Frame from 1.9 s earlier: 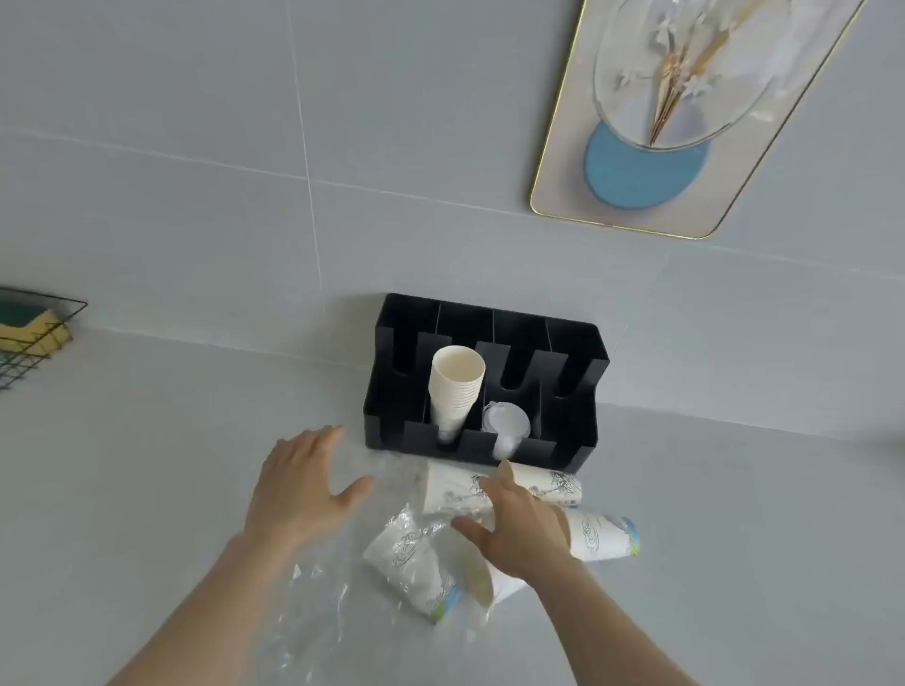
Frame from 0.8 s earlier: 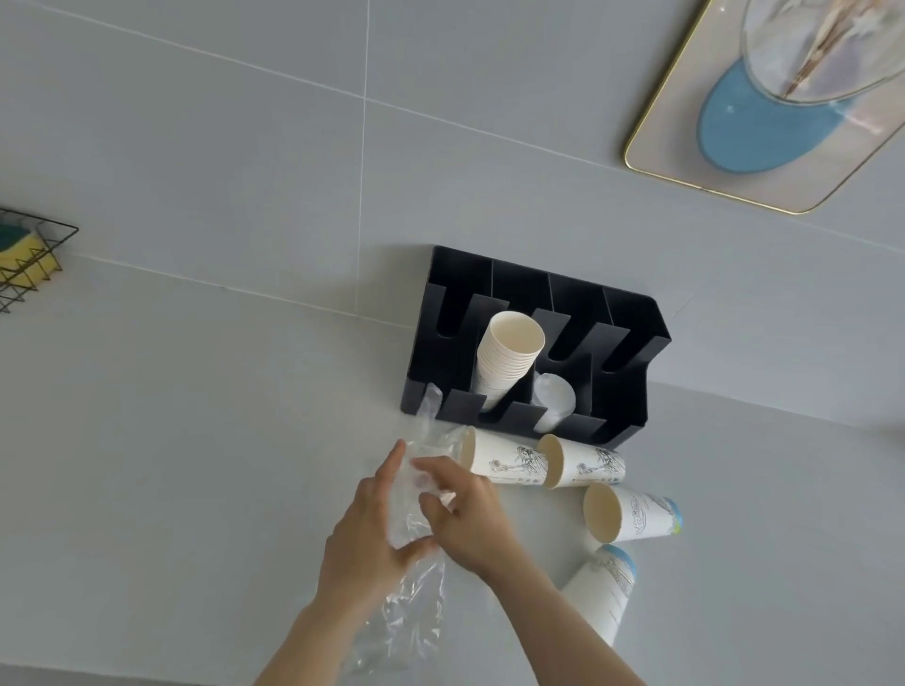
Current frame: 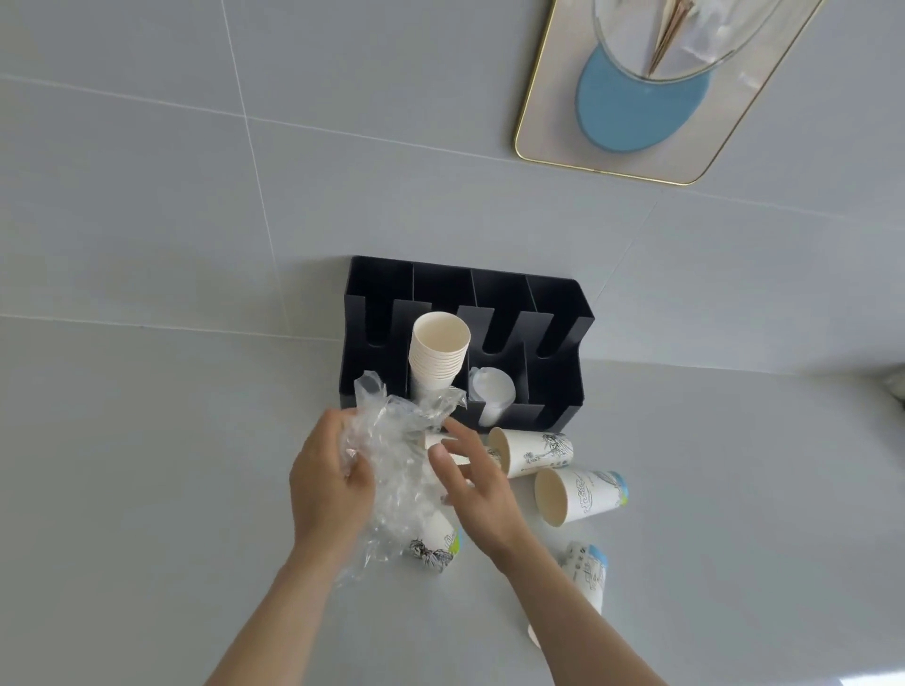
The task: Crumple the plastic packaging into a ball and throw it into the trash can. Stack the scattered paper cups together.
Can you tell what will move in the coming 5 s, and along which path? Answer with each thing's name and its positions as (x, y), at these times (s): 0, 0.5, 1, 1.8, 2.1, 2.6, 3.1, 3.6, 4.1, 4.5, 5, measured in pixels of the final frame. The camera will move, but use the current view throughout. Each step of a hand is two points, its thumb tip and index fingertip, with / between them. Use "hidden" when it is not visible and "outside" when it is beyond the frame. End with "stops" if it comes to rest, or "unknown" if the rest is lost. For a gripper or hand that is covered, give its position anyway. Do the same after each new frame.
clear plastic packaging: (392, 474) (458, 431) (479, 430) (553, 442) (495, 454) (217, 648) outside outside outside stops
left hand: (355, 452)/(363, 426) (473, 394)/(460, 315) (547, 398)/(499, 360) (642, 425)/(621, 388) (558, 412)/(547, 442) (122, 608)/(150, 647) outside outside outside outside outside/(39, 682)
right hand: (434, 444)/(438, 413) (472, 385)/(457, 370) (518, 377)/(469, 388) (567, 399)/(554, 418) (543, 402)/(502, 453) (193, 677)/(188, 622) outside outside outside outside outside/(176, 636)

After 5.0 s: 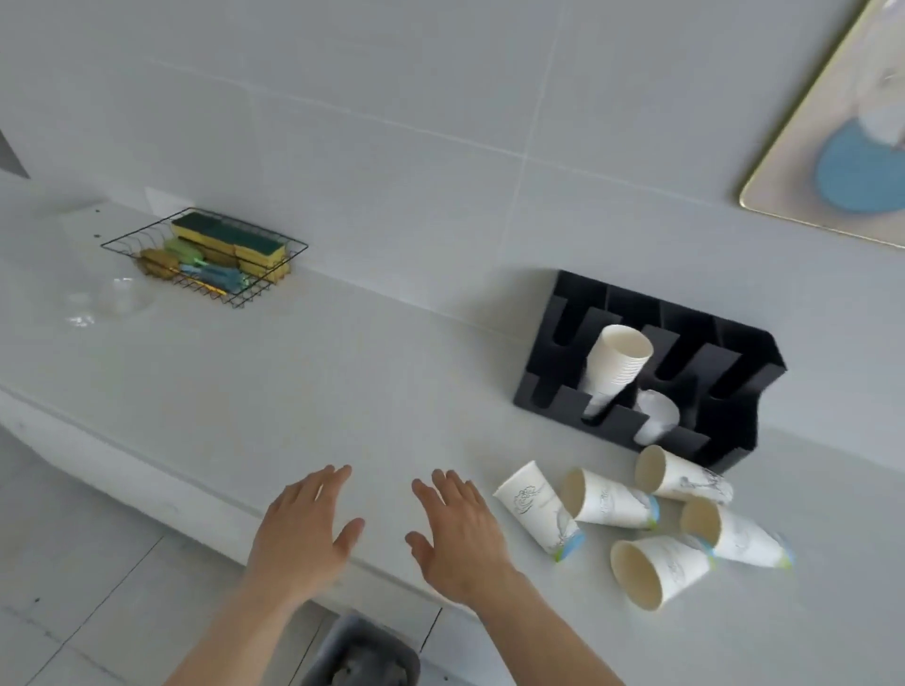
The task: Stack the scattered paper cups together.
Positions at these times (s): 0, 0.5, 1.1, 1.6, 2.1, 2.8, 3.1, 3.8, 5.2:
printed white paper cup: (539, 511) (539, 511) (581, 540) (660, 548) (671, 565) (636, 551) (638, 551) (647, 546) (650, 528)
printed white paper cup: (660, 569) (660, 569) (709, 547) (814, 503) (749, 524) (650, 533) (653, 535) hidden hidden
printed white paper cup: (609, 501) (609, 501) (609, 501) (609, 501) (609, 501) (609, 501) (606, 508) (632, 532) hidden
printed white paper cup: (735, 535) (735, 535) (735, 535) (735, 535) (735, 535) (735, 535) (735, 535) (735, 535) (698, 486)
left hand: (361, 513)/(346, 461) (561, 515)/(564, 451) (552, 592)/(564, 525) (687, 581)/(673, 502) (722, 597)/(673, 493) (667, 578)/(629, 497) (664, 581)/(634, 498) (675, 575)/(633, 480) (684, 555)/(653, 481)
right hand: (413, 524)/(418, 470) (702, 612)/(677, 530) (703, 646)/(663, 548) (800, 517)/(826, 473) (734, 554)/(747, 492) (661, 522)/(655, 466) (629, 530)/(632, 475) (677, 557)/(703, 475) (726, 509)/(740, 449)

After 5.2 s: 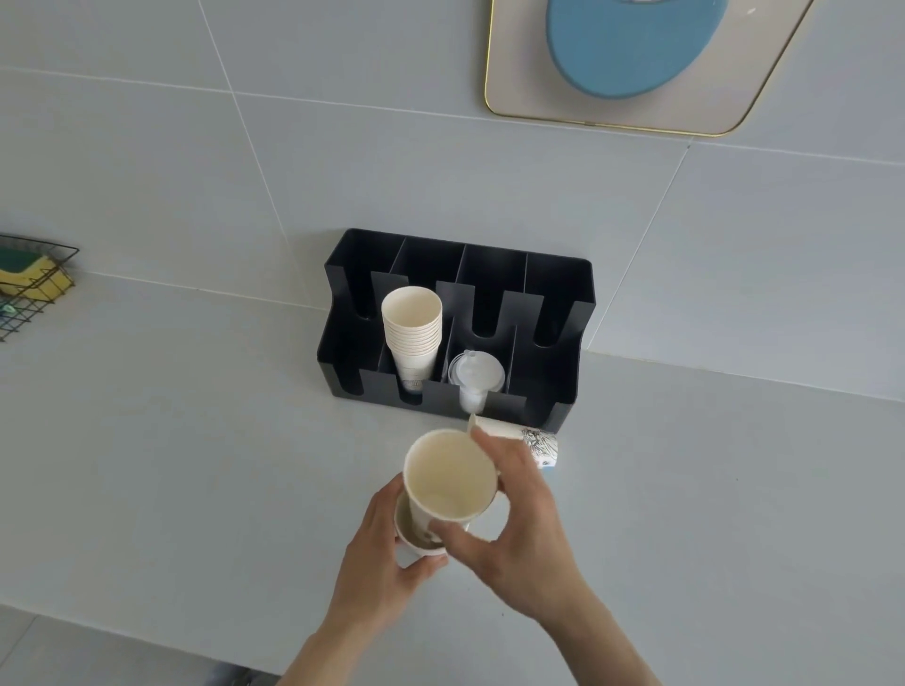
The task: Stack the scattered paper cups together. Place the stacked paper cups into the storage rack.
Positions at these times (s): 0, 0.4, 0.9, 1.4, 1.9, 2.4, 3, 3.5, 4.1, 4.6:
printed white paper cup: (420, 532) (428, 525) (432, 521) (433, 523) (434, 522) (437, 542) (439, 543) (422, 443) (396, 221) (401, 302)
printed white paper cup: (450, 481) (433, 508) (434, 509) (433, 510) hidden hidden hidden hidden hidden hidden
printed white paper cup: (526, 444) (526, 444) (509, 487) (521, 423) (437, 505) (444, 505) (439, 508) (416, 388) (398, 141) (398, 261)
left hand: (449, 558)/(416, 478) (446, 557)/(408, 469) (451, 561)/(415, 473) (450, 559)/(414, 472) (448, 553)/(421, 475) (448, 578)/(405, 473) (398, 499)/(409, 508) (385, 375)/(398, 391) (369, 110)/(377, 145) (379, 255)/(385, 265)
right hand: (430, 525)/(470, 437) (424, 546)/(455, 467) (506, 520)/(499, 445) (487, 457)/(538, 398) (418, 542)/(455, 455) (436, 526)/(476, 446) (476, 499)/(470, 514) (471, 389)/(458, 406) (454, 129)/(447, 160) (443, 268)/(435, 272)

